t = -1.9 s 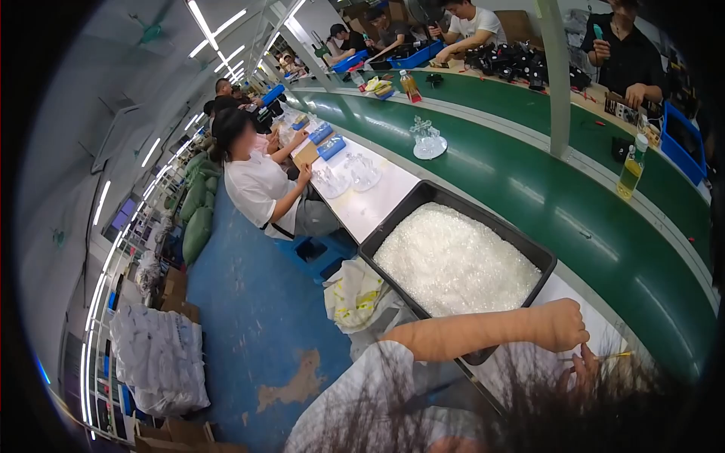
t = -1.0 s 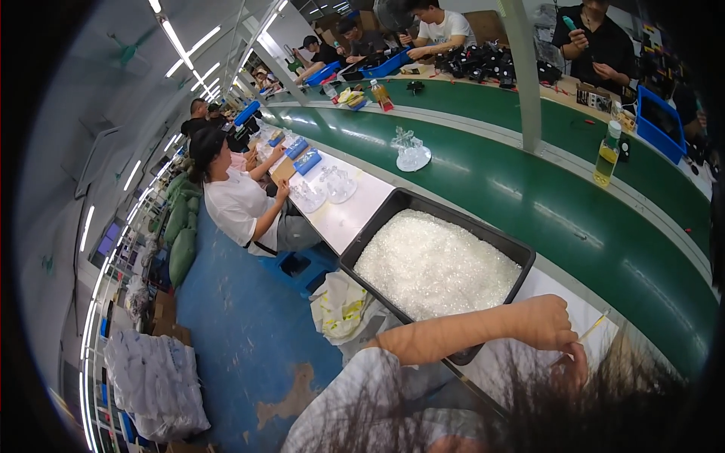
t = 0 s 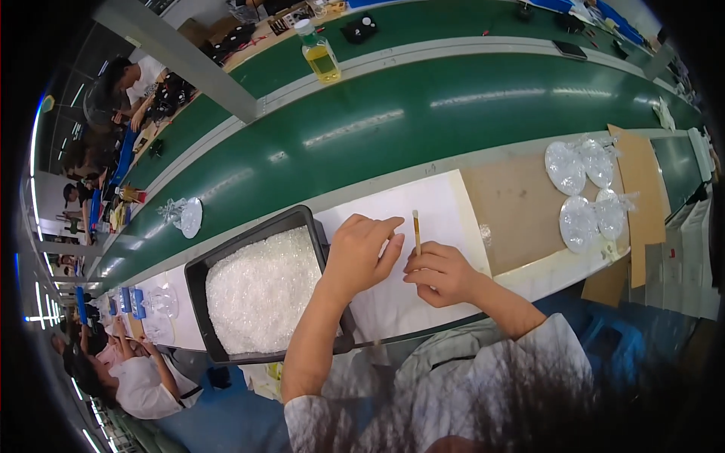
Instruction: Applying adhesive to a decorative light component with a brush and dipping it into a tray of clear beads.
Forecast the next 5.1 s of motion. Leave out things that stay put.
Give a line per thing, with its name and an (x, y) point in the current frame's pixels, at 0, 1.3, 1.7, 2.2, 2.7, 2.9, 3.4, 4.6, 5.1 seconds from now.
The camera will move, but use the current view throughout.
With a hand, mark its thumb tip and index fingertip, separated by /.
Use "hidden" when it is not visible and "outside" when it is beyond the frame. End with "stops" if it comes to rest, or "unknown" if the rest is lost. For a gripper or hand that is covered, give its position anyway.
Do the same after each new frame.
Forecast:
thin wooden brush with gold ferrule: (418, 249) (382, 247) (386, 252) (402, 216) (432, 207) (395, 310) (412, 244) (441, 212) (435, 269)
left hand: (397, 239)/(401, 224) (356, 215)/(357, 223) (363, 219)/(367, 223) (375, 226)/(377, 222) (379, 223)/(377, 219) (374, 219)/(372, 221) (362, 205)/(362, 206) (387, 217)/(375, 224) (403, 239)/(383, 251)
right hand: (422, 278)/(412, 278) (420, 297)/(411, 271) (418, 309)/(404, 277) (422, 263)/(412, 236) (442, 236)/(428, 237) (421, 303)/(412, 300) (431, 253)/(424, 245) (467, 237)/(464, 233) (464, 275)/(461, 269)

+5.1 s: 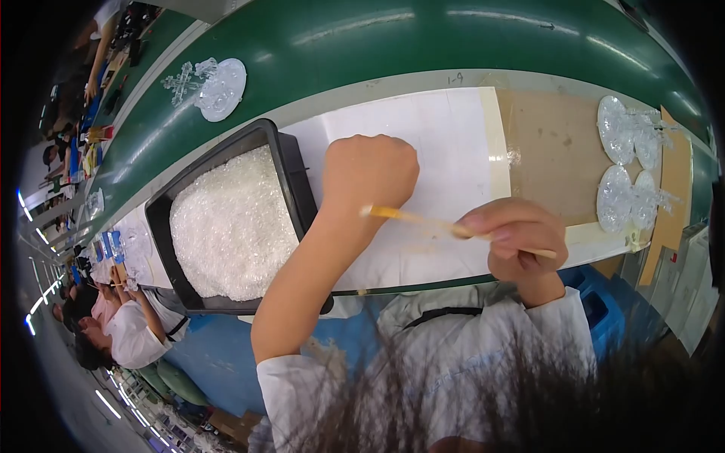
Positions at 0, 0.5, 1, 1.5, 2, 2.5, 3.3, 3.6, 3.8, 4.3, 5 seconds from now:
thin wooden brush with gold ferrule: (457, 230) (468, 212) (467, 222) (478, 221) (472, 225) (493, 211) (493, 216) (519, 178) (513, 191) (505, 158) (422, 147)
clear cross ornament with round white base: (216, 88) (216, 88) (216, 88) (216, 88) (216, 88) (216, 88) (216, 88) (216, 88) (216, 88) (216, 88) (333, 24)
left hand: (409, 160)/(380, 172) (372, 160)/(370, 169) (396, 153)/(369, 165) (381, 154)/(370, 169) (388, 149)/(379, 155) (402, 153)/(408, 143) (418, 155)/(426, 149) (424, 171)/(442, 171) (429, 178)/(444, 176) (411, 129)/(409, 114) outside
right hand: (497, 249)/(495, 239) (500, 229)/(500, 215) (501, 232)/(498, 223) (511, 226)/(503, 210) (499, 226)/(494, 214) (483, 246)/(501, 239) (509, 254)/(523, 248) (577, 220)/(578, 199) (574, 213)/(562, 189) (552, 138)/(540, 133) (421, 181)/(418, 174)

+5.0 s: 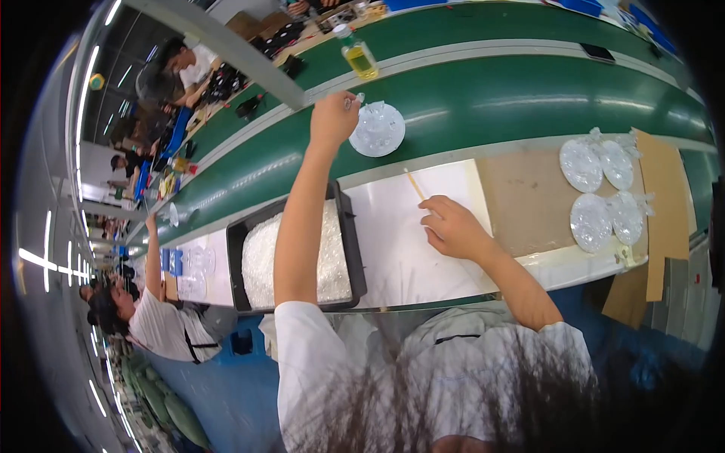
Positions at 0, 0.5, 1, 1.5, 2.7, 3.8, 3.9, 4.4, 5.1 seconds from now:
thin wooden brush with gold ferrule: (424, 199) (367, 221) stops
clear cross ornament with round white base: (374, 125) (258, 205) (253, 210) (263, 219) (265, 226) (267, 236) (267, 237) (260, 238) (265, 243)
left hand: (357, 103)/(350, 99) (236, 183)/(228, 181) (232, 186)/(223, 184) (250, 184)/(243, 182) (249, 197)/(247, 195) (254, 207)/(251, 204) (253, 207)/(251, 204) (250, 217)/(248, 212) (257, 228)/(256, 222)
right hand: (431, 230)/(427, 224) (351, 242)/(339, 233) (329, 257)/(306, 251) (284, 224)/(269, 226) (299, 232)/(289, 211) (278, 225)/(272, 197) (281, 225)/(276, 195) (342, 247)/(332, 233) (333, 247)/(322, 220)

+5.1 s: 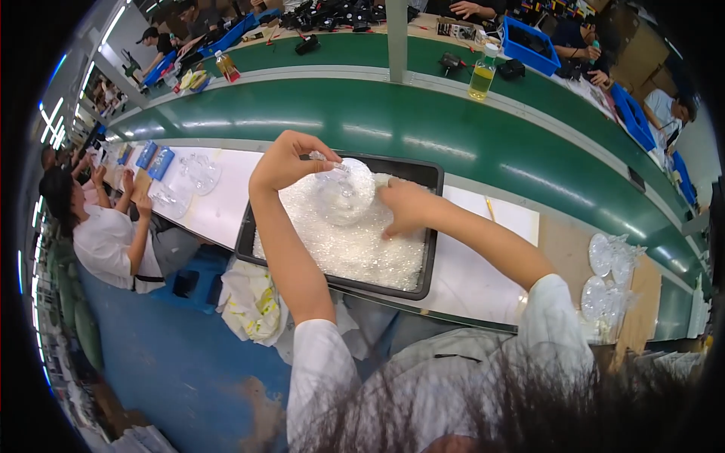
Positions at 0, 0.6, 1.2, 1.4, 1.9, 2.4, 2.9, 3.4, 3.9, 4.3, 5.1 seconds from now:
left hand: (331, 168)/(333, 162) (327, 157)/(324, 156) (327, 151)/(323, 148) (330, 153)/(326, 149) (334, 176)/(333, 162) (339, 186)/(327, 171) (351, 159)/(323, 158) (342, 150)/(320, 153) (349, 152)/(323, 154) (344, 159)/(323, 156) (341, 167)/(333, 159)
right hand: (385, 229)/(383, 197) (363, 215)/(361, 198) (361, 213)/(360, 195) (368, 203)/(367, 191) (387, 192)/(382, 184) (390, 255)/(385, 220) (390, 232)/(386, 220) (391, 246)/(390, 214) (368, 224)/(363, 214) (389, 249)/(388, 233) (386, 210)/(383, 191)

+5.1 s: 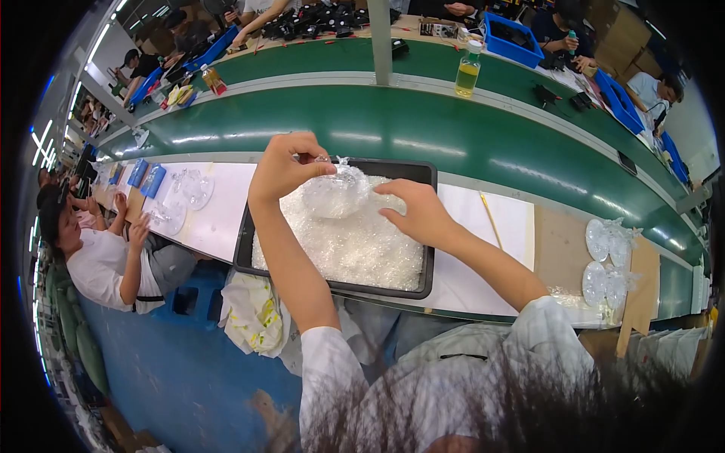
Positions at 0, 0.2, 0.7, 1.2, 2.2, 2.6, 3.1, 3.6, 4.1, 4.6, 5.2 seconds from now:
clear cross ornament with round white base: (336, 190) (344, 195) (348, 204) (350, 205) (360, 177) (360, 178) (369, 162) (350, 180) (364, 173) (354, 168) (343, 168)
left hand: (333, 171)/(324, 164) (332, 181)/(326, 171) (332, 200)/(329, 183) (326, 205)/(326, 182) (339, 186)/(335, 163) (333, 191)/(323, 184) (323, 177)/(322, 182) (320, 143)/(321, 141) (340, 177)/(339, 146) (344, 200)/(341, 136) (343, 203)/(339, 132)
right hand: (381, 212)/(376, 193) (391, 211)/(386, 202) (380, 185)/(373, 169) (368, 194)/(361, 182) (384, 200)/(381, 188) (379, 203)/(380, 194) (382, 194)/(385, 188) (395, 193)/(395, 189) (403, 194)/(397, 186) (403, 190)/(394, 183) (390, 209)/(353, 164)

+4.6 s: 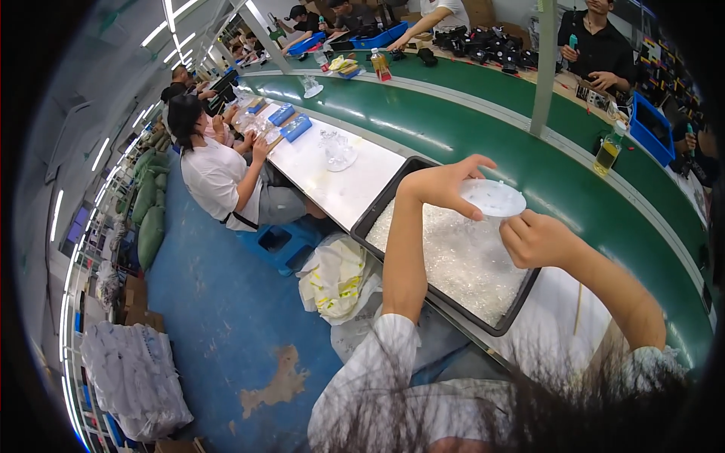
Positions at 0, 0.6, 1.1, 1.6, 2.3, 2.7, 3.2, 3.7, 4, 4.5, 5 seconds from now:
clear cross ornament with round white base: (492, 200) (484, 197) (486, 200) (488, 200) (484, 203) (486, 200) (478, 203) (479, 205) (483, 203) (485, 206) (483, 214)
left hand: (474, 223)/(490, 169) (473, 226)/(491, 164) (472, 228)/(496, 158) (473, 230)/(500, 156) (473, 235)/(504, 151) (471, 233)/(499, 148) (469, 232)/(495, 157) (468, 230)/(495, 160) (467, 227)/(494, 162) (472, 220)/(490, 166) (472, 205)/(489, 175)
right hand: (522, 238)/(519, 228) (508, 249)/(495, 197) (504, 237)/(491, 189) (498, 232)/(486, 183) (497, 229)/(487, 186) (496, 236)/(486, 194) (501, 232)/(489, 193) (502, 227)/(489, 193) (505, 225)/(490, 197) (525, 205)/(513, 195) (534, 211)/(520, 205)

